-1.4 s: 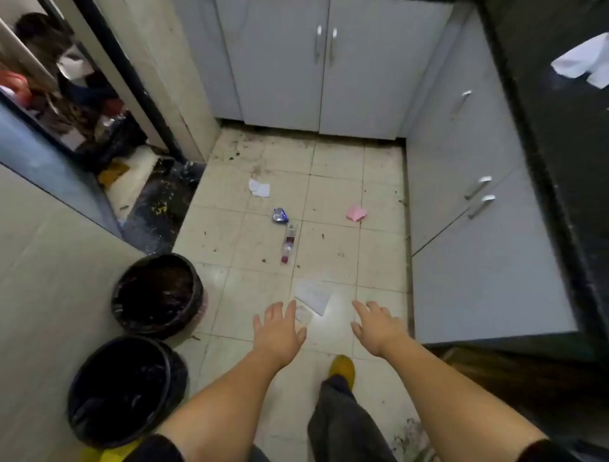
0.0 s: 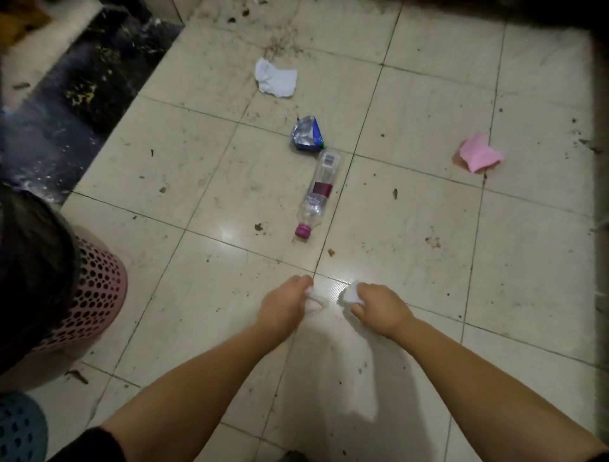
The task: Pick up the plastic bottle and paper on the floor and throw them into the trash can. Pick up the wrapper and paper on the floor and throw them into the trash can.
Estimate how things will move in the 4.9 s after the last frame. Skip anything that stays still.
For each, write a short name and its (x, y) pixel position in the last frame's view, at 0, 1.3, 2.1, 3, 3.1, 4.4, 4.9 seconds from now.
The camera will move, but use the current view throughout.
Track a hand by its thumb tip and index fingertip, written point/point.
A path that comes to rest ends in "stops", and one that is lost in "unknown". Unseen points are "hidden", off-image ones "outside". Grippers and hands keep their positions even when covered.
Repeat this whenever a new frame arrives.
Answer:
clear plastic bottle with magenta cap: (318, 193) outside outside hidden hidden hidden hidden
small off-white paper scrap: (314, 297) outside outside outside outside hidden hidden
flat white paper piece: (350, 294) (116, 166) outside outside outside hidden hidden
left hand: (308, 291)/(311, 291) outside outside outside outside (318, 127)/(300, 112) (316, 151)/(301, 139)
right hand: (353, 302)/(360, 301) (110, 178)/(126, 165) outside outside outside (417, 116)/(425, 109) (455, 155)/(462, 149)

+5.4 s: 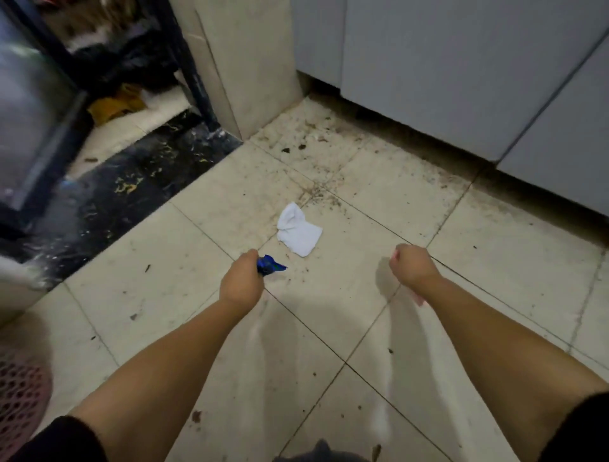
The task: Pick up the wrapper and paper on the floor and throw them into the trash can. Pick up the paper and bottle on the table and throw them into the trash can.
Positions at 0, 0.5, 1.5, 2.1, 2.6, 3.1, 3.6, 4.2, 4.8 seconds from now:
blue foil wrapper: (269, 266) (207, 291) outside outside stops
pink paper: (407, 281) (290, 261) outside outside outside outside hidden hidden hidden
crumpled white tissue: (299, 231) (289, 225) outside outside outside outside hidden hidden hidden
left hand: (249, 272)/(256, 270) (185, 297)/(191, 296) outside outside unknown
right hand: (398, 258)/(397, 263) (288, 241)/(293, 237) outside outside unknown

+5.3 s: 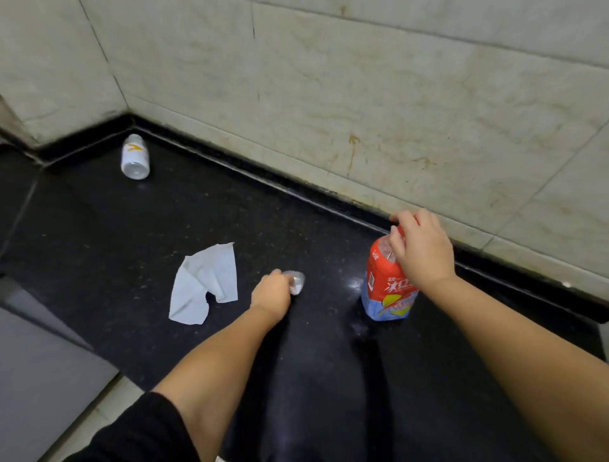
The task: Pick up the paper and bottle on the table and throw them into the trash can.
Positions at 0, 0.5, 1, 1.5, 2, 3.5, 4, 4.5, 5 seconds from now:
large torn white paper sheet: (203, 281) (208, 277) (176, 296) outside hidden outside outside stops
clear plastic packet with blue stripe: (294, 282) (210, 316) (178, 313) outside hidden outside hidden hidden hidden
red-labelled iced tea bottle: (390, 278) (331, 281) (312, 292) outside hidden hidden hidden hidden hidden
left hand: (284, 290)/(293, 286) (200, 283)/(177, 277) (144, 283)/(142, 291) outside unknown
right hand: (395, 229)/(398, 222) (302, 250)/(293, 230) (279, 232)/(278, 212) outside unknown

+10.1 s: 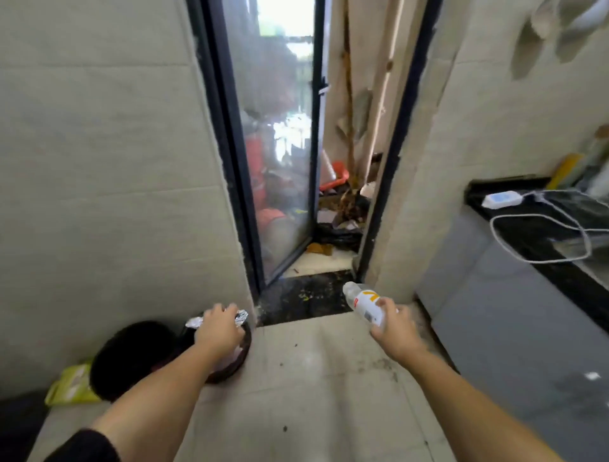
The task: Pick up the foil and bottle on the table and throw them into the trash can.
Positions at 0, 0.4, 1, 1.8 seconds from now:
crumpled aluminium foil: (217, 320) (170, 353) (201, 355) (169, 335)
small white-labelled bottle: (366, 305) (265, 309) (238, 335) (139, 347)
left hand: (237, 328)/(233, 314) (189, 355)/(185, 348) (217, 355)/(210, 346) (124, 399)/(125, 390)
right hand: (372, 328)/(377, 305) (270, 321)/(272, 305) (239, 345)/(242, 330) (143, 353)/(142, 340)

